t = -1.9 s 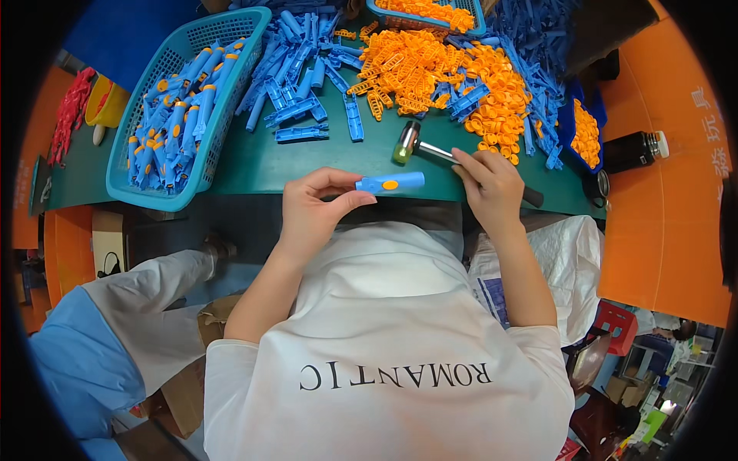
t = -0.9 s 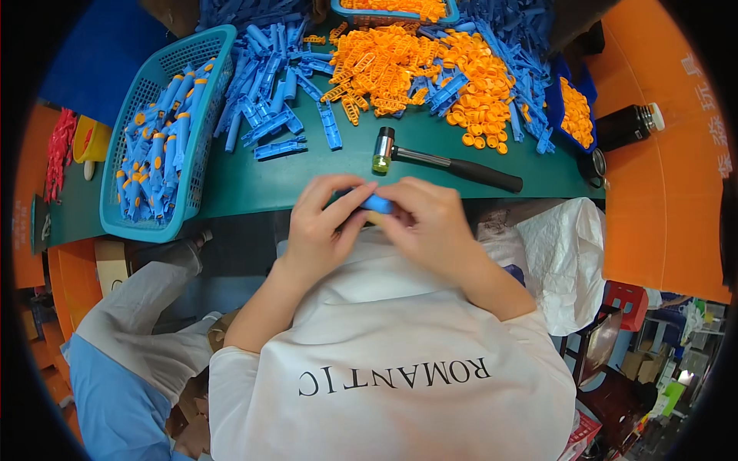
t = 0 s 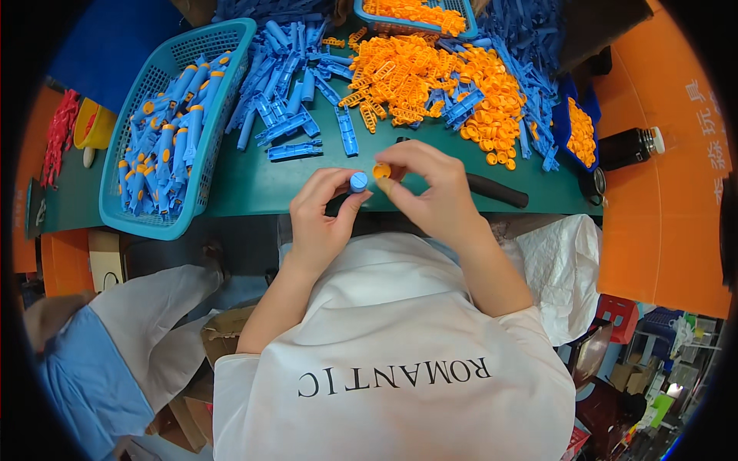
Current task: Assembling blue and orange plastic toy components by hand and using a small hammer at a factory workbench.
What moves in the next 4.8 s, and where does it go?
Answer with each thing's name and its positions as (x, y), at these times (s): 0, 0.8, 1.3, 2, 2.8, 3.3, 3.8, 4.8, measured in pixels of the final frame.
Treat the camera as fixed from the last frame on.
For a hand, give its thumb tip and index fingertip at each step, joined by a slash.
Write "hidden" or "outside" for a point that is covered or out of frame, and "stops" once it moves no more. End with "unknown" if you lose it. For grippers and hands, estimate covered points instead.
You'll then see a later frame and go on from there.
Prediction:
round orange cap: (382, 172) (367, 178) (361, 178) (363, 180) (365, 182) (381, 167) (362, 179) (361, 179)
right hand: (384, 178)/(380, 157) (374, 188)/(361, 164) (371, 181)/(358, 171) (376, 186)/(357, 172) (384, 189)/(371, 153) (382, 178)/(371, 155) (371, 182)/(354, 168) (376, 184)/(365, 159)

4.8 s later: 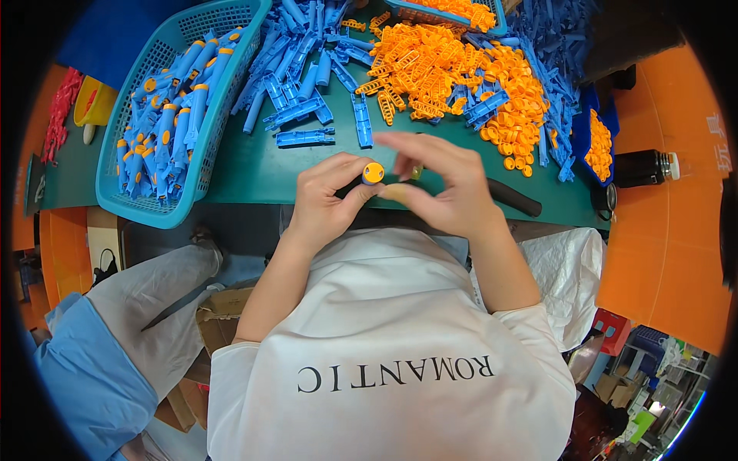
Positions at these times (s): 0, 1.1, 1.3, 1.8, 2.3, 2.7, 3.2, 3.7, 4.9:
small hammer with black handle: (492, 188) (485, 172) (479, 188) (494, 185) stops
blue toy handle with orange button: (370, 179) (352, 164) (153, 107) hidden hidden hidden hidden hidden hidden
round orange cap: (374, 173) (358, 156) (166, 90) hidden hidden hidden hidden hidden hidden
blue plastic half shell: (362, 121) (362, 121) (362, 121) (386, 153) (381, 175) (365, 178) (369, 181) (346, 178) (366, 185)
orange ribbed slider: hidden hidden hidden hidden (383, 105) (367, 126) (367, 148) (358, 178) (364, 181)
left hand: (376, 186)/(378, 166) (357, 168)/(355, 149) (177, 106)/(153, 84) (373, 162)/(388, 153) (369, 190)/(371, 170) (355, 195)/(353, 168) (358, 192)/(354, 164) (355, 190)/(348, 160) (352, 188)/(357, 177)
right hand: (391, 182)/(382, 155) (463, 167)/(455, 139) (454, 185)/(449, 165) (473, 176)/(471, 162) (380, 115)/(392, 116) (380, 139)/(378, 136) (384, 154)/(378, 145) (377, 189)/(366, 181) (387, 203)/(370, 178)

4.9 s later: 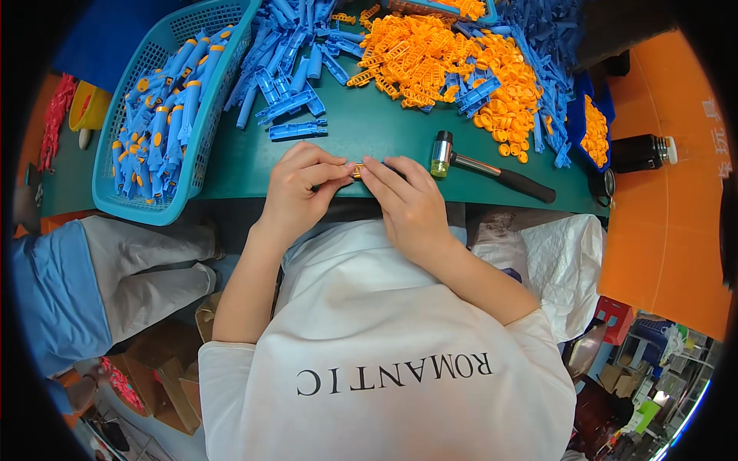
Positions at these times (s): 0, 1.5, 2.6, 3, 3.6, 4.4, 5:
small hammer with black handle: (490, 171) (490, 171) (490, 171) (490, 171) (490, 171) (461, 176) (482, 162)
blue plastic half shell: (360, 175) (388, 161) (373, 168) (377, 166) (375, 163) (379, 163) (392, 165)
orange ribbed slider: (357, 172) (386, 159) (377, 169) (377, 167) (376, 164) (378, 166) (389, 169)
blue plastic half shell: (477, 93) (386, 142) (374, 159) (378, 158) (377, 155) (380, 157) (392, 159)
left hand: (346, 180)/(350, 168) (373, 155)/(372, 129) (364, 172)/(369, 140) (353, 173)/(367, 159) (353, 169)/(359, 158) (357, 166)/(359, 160) (362, 185)/(357, 158)
right hand: (381, 193)/(363, 168) (415, 155)/(412, 136) (404, 166)/(395, 158) (400, 166)/(394, 159) (400, 162)/(394, 156) (438, 171)/(432, 157) (455, 149)/(453, 134)

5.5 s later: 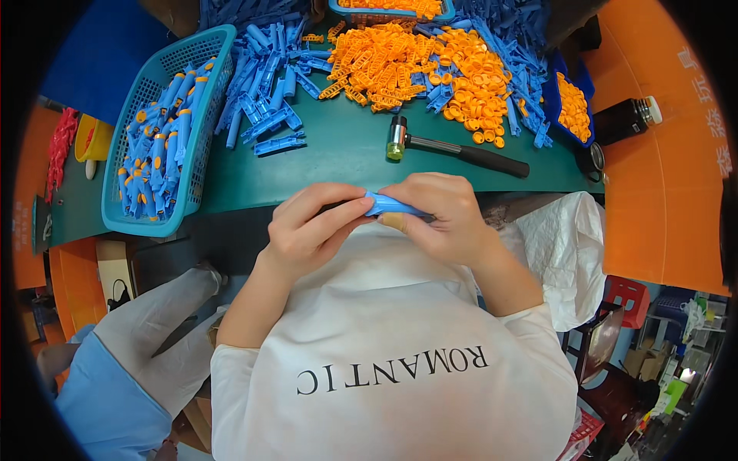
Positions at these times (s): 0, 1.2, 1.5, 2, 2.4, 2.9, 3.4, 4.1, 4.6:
blue plastic half shell: (390, 209) (357, 161) (360, 161) (361, 169) (361, 167) (359, 164) (348, 158) hidden hidden
blue plastic half shell: (390, 202) (358, 154) (358, 157) (358, 163) (358, 162) (356, 159) (345, 154) hidden hidden
round orange cap: hidden (390, 138) (360, 151) (365, 159) (367, 160) (365, 155) (355, 149) hidden hidden
left hand: (358, 217)/(365, 205) (363, 169)/(359, 150) (364, 172)/(365, 146) (365, 174)/(363, 149) (367, 173)/(364, 151) (367, 172)/(362, 148) (351, 168)/(349, 142) (362, 126)/(369, 88) (298, 129)/(306, 107)
right hand: (387, 223)/(381, 197) (396, 136)/(389, 126) (360, 150)/(353, 139) (369, 166)/(362, 148) (386, 162)/(379, 127) (420, 154)/(407, 128) (442, 138)/(438, 116) (428, 143)/(424, 122) (364, 128)/(359, 115)

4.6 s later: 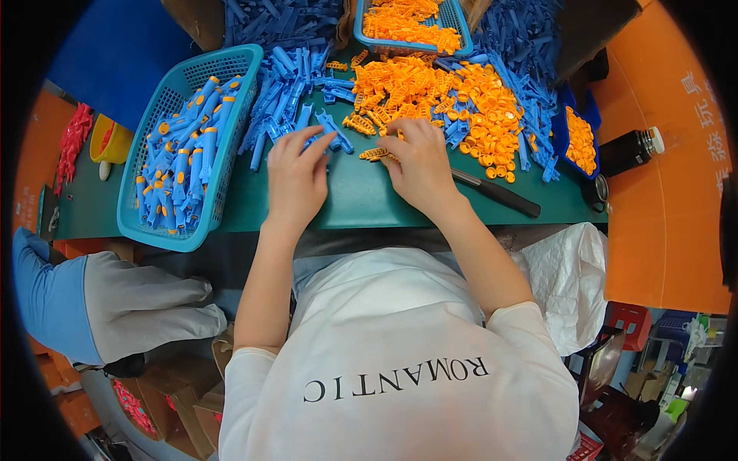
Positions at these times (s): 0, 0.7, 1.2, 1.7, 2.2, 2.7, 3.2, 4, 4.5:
orange ribbed slider: (375, 153) (402, 210) (395, 192) (387, 194) (353, 205) (350, 210) (357, 216) (382, 201) (383, 195)
blue plastic half shell: hidden (372, 179) (365, 166) (362, 207) (349, 215) (347, 217) (355, 221) (387, 201) (388, 196)
blue plastic half shell: hidden hidden hidden hidden hidden hidden hidden (456, 130) (388, 171)
left hand: (322, 156)/(331, 135) (369, 177)/(377, 169) (355, 172)/(361, 155) (351, 224)/(348, 213) (346, 221)/(341, 199) (347, 221)/(347, 203) (346, 221)/(350, 211) (365, 210)/(369, 198) (380, 182)/(376, 154)
right hand: (385, 159)/(381, 147) (395, 215)/(399, 208) (391, 207)/(396, 182) (396, 204)/(395, 193) (368, 214)/(362, 206) (367, 219)/(360, 212) (367, 224)/(360, 210) (468, 143)/(462, 135) (392, 189)/(380, 156)

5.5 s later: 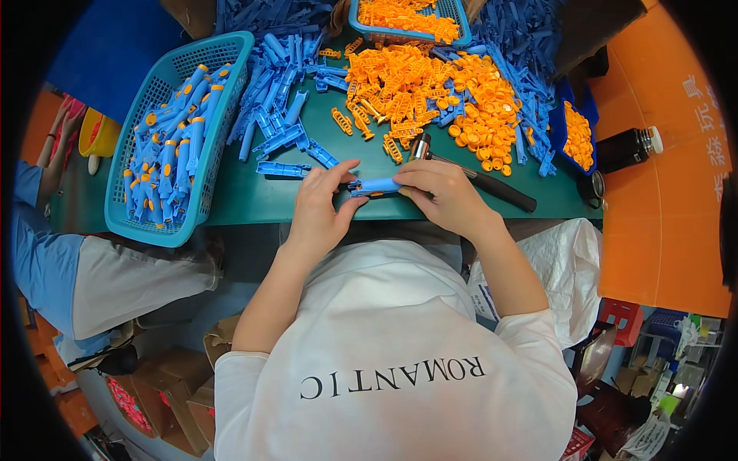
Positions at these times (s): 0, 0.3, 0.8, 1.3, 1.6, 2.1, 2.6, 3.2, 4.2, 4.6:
small hammer with black handle: (473, 175) (473, 175) (473, 175) (473, 175) (473, 175) (473, 175) (469, 172) (459, 201) (482, 183) (482, 183)
blue plastic half shell: (374, 192) (373, 193) (372, 193) (372, 194) (372, 192) (373, 192) (377, 188) (379, 189) (412, 214) (401, 216)
blue plastic half shell: (375, 184) (374, 186) (372, 186) (372, 187) (372, 186) (373, 185) (377, 182) (379, 182) (412, 208) (403, 210)
left hand: (361, 201)/(358, 162) (362, 200)/(358, 165) (360, 199)/(357, 167) (355, 200)/(355, 176) (351, 200)/(353, 189) (361, 199)/(365, 183) (362, 195)/(365, 188) (355, 199)/(364, 186) (369, 220)/(377, 210) (385, 217)/(398, 193)
right hand: (406, 191)/(399, 181) (402, 193)/(395, 183) (400, 193)/(392, 186) (399, 191)/(392, 187) (401, 190)/(396, 187) (404, 190)/(394, 187) (467, 175)/(468, 165) (450, 209)/(435, 179) (439, 208)/(437, 180) (386, 224)/(396, 203)

